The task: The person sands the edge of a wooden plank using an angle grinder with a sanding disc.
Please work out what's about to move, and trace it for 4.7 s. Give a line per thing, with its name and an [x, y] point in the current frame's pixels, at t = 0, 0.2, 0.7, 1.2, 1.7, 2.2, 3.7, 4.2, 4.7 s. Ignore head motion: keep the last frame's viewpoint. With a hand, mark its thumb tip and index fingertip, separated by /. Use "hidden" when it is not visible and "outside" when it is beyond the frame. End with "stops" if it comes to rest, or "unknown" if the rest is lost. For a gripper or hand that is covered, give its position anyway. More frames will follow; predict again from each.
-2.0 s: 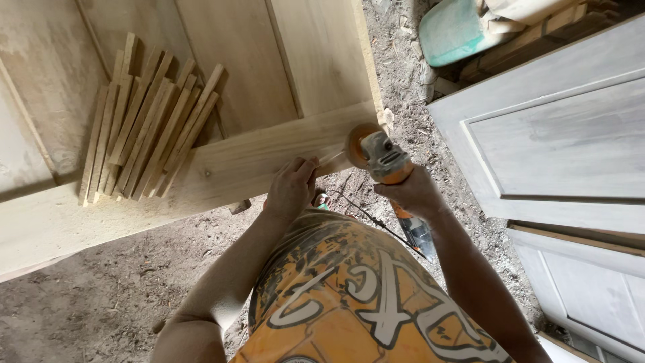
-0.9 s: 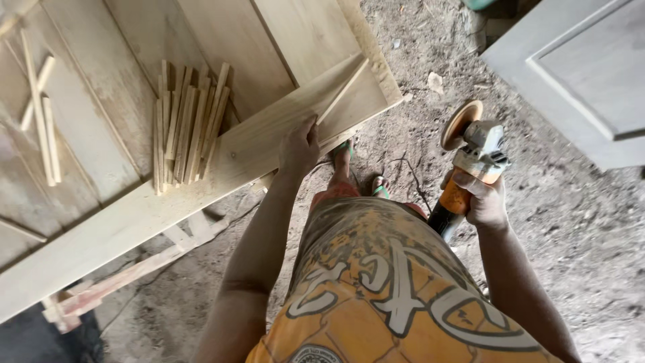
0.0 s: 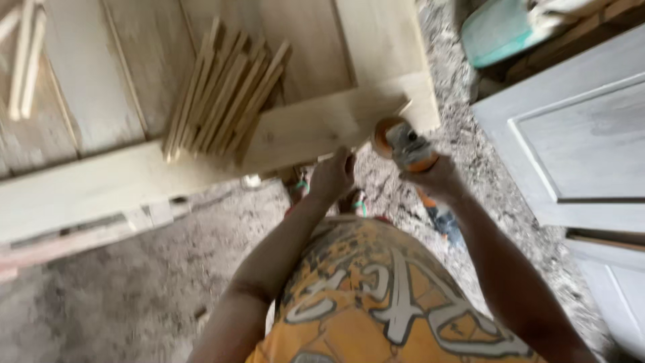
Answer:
orange angle grinder: [417, 164] [419, 161] [479, 141] [504, 191] [516, 207] [505, 193] [444, 167] [477, 163] [505, 167]
thin wooden strip: [377, 131] [365, 136] [362, 146] [96, 87] [6, 38] [6, 38] hidden hidden hidden
thin wooden strip: [178, 111] [178, 111] [178, 111] [178, 111] [240, 83] [418, 139] [407, 133] [407, 134] [414, 131]
left hand: [355, 157]/[348, 157] [353, 156]/[346, 154] [344, 168]/[339, 168] [133, 125]/[88, 112] [236, 112]/[234, 113] [377, 157]/[380, 145] [373, 149]/[379, 133] [373, 151]/[376, 138] [373, 149]/[369, 136]
right hand: [400, 177]/[411, 166] [402, 175]/[411, 161] [461, 143]/[468, 141] [500, 192]/[500, 186] [512, 204]/[513, 198] [499, 192]/[497, 179] [422, 177]/[434, 171] [455, 168]/[466, 163] [483, 164]/[493, 155]

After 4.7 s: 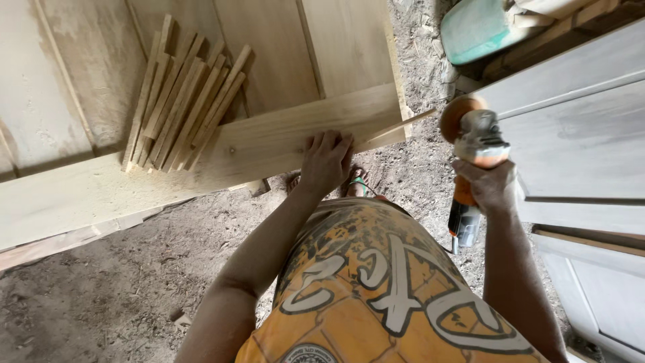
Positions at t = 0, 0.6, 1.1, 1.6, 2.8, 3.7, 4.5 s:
orange angle grinder: [478, 163] [426, 167] [404, 164] [424, 154] [436, 161] [412, 156] [480, 150]
thin wooden strip: [391, 129] [382, 132] [383, 124] [373, 131] [376, 122] stops
left hand: [352, 147]/[348, 134] [349, 147]/[347, 141] [347, 147]/[347, 140] [339, 153]/[341, 143] [339, 139]/[338, 129] [336, 142]/[335, 136] [337, 145]/[334, 139]
right hand: [457, 161]/[467, 152] [405, 181]/[418, 174] [384, 177]/[393, 166] [402, 168]/[414, 162] [414, 168]/[423, 158] [393, 169]/[403, 160] [459, 154]/[468, 150]

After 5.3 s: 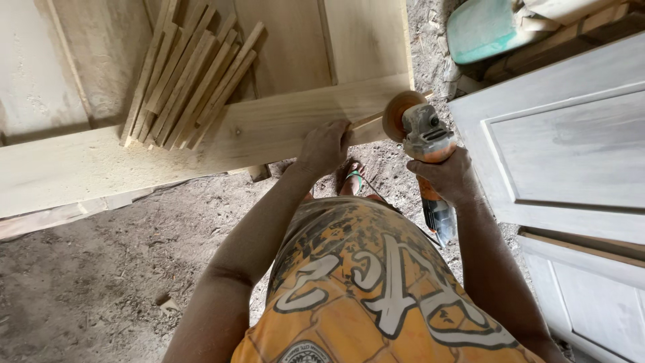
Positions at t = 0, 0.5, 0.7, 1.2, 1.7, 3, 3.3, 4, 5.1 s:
orange angle grinder: [432, 157] [407, 155] [415, 154] [449, 147] [483, 153] [447, 138] [477, 134] [405, 155] [488, 147]
left hand: [351, 131]/[348, 127] [346, 134]/[342, 135] [346, 136]/[341, 138] [346, 136]/[340, 140] [348, 137]/[343, 134] [346, 140]/[342, 134] [344, 142]/[342, 133] [342, 139]/[341, 131] [340, 146]/[336, 139]
right hand: [410, 165]/[421, 156] [389, 169]/[398, 157] [395, 167]/[406, 157] [430, 156]/[438, 148] [466, 155]/[471, 149] [427, 152]/[435, 144] [458, 140]/[464, 134] [385, 170]/[393, 158] [466, 145]/[474, 140]

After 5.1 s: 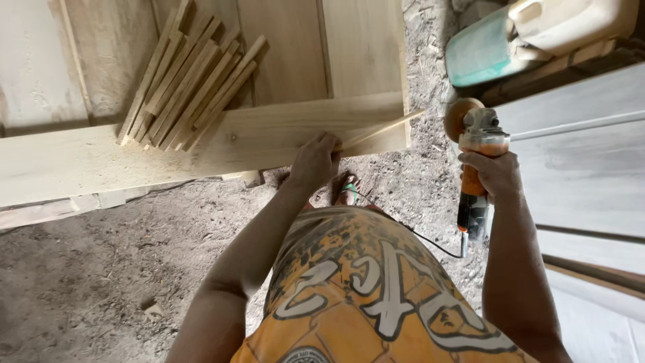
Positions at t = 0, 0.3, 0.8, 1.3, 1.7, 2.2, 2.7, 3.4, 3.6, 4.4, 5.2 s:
orange angle grinder: [481, 157] [450, 173] [403, 169] [403, 164] [400, 162] [444, 149] [465, 167] [407, 160] [431, 156] [439, 176] [413, 153]
right hand: [461, 155]/[468, 151] [429, 177]/[438, 170] [381, 181]/[388, 169] [382, 179]/[390, 167] [382, 175]/[390, 165] [425, 160]/[433, 153] [441, 166]/[450, 163] [389, 172]/[397, 165] [411, 168]/[421, 162] [418, 182]/[427, 173] [393, 167]/[401, 159]

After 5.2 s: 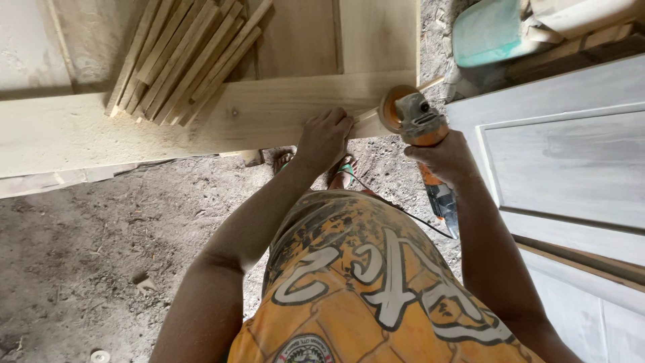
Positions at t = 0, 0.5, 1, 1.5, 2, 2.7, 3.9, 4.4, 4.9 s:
orange angle grinder: [427, 140] [487, 131] [415, 150] [424, 145] [498, 125] [536, 205] [456, 169] [439, 160] [455, 157]
thin wooden strip: [393, 103] [397, 104] [394, 101] [393, 100] [396, 106] [430, 98] [375, 128] [378, 131] [379, 133]
left hand: [349, 132]/[349, 125] [348, 134]/[346, 126] [343, 131]/[346, 115] [340, 134]/[346, 119] [341, 131]/[344, 118] [431, 104]/[427, 100] [346, 144]/[343, 141] [347, 152]/[354, 137] [341, 158]/[350, 139]
right hand: [405, 153]/[415, 145] [465, 135]/[476, 131] [396, 162]/[405, 150] [404, 155]/[413, 151] [478, 125]/[487, 120] [532, 201]/[528, 189] [432, 168]/[442, 162] [417, 165]/[427, 158] [433, 159]/[441, 154]

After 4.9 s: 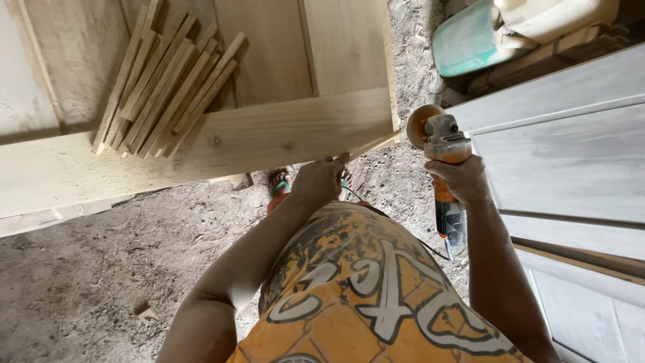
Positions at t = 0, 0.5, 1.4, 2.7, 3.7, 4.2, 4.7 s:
orange angle grinder: [447, 163] [441, 162] [442, 162] [425, 174] [451, 167] [406, 166] [449, 155]
thin wooden strip: [373, 145] [374, 143] [371, 143] [366, 149] [364, 142] [359, 144] [364, 142]
left hand: [339, 171]/[346, 153] [340, 170]/[345, 153] [344, 167]/[338, 166] [343, 173]/[337, 174] [341, 165]/[336, 165] [338, 167]/[332, 159] [340, 168]/[333, 155]
right hand: [427, 166]/[435, 161] [419, 169]/[429, 164] [420, 170]/[432, 164] [406, 183]/[415, 174] [429, 172]/[443, 164] [388, 182]/[396, 168] [426, 165]/[438, 156]

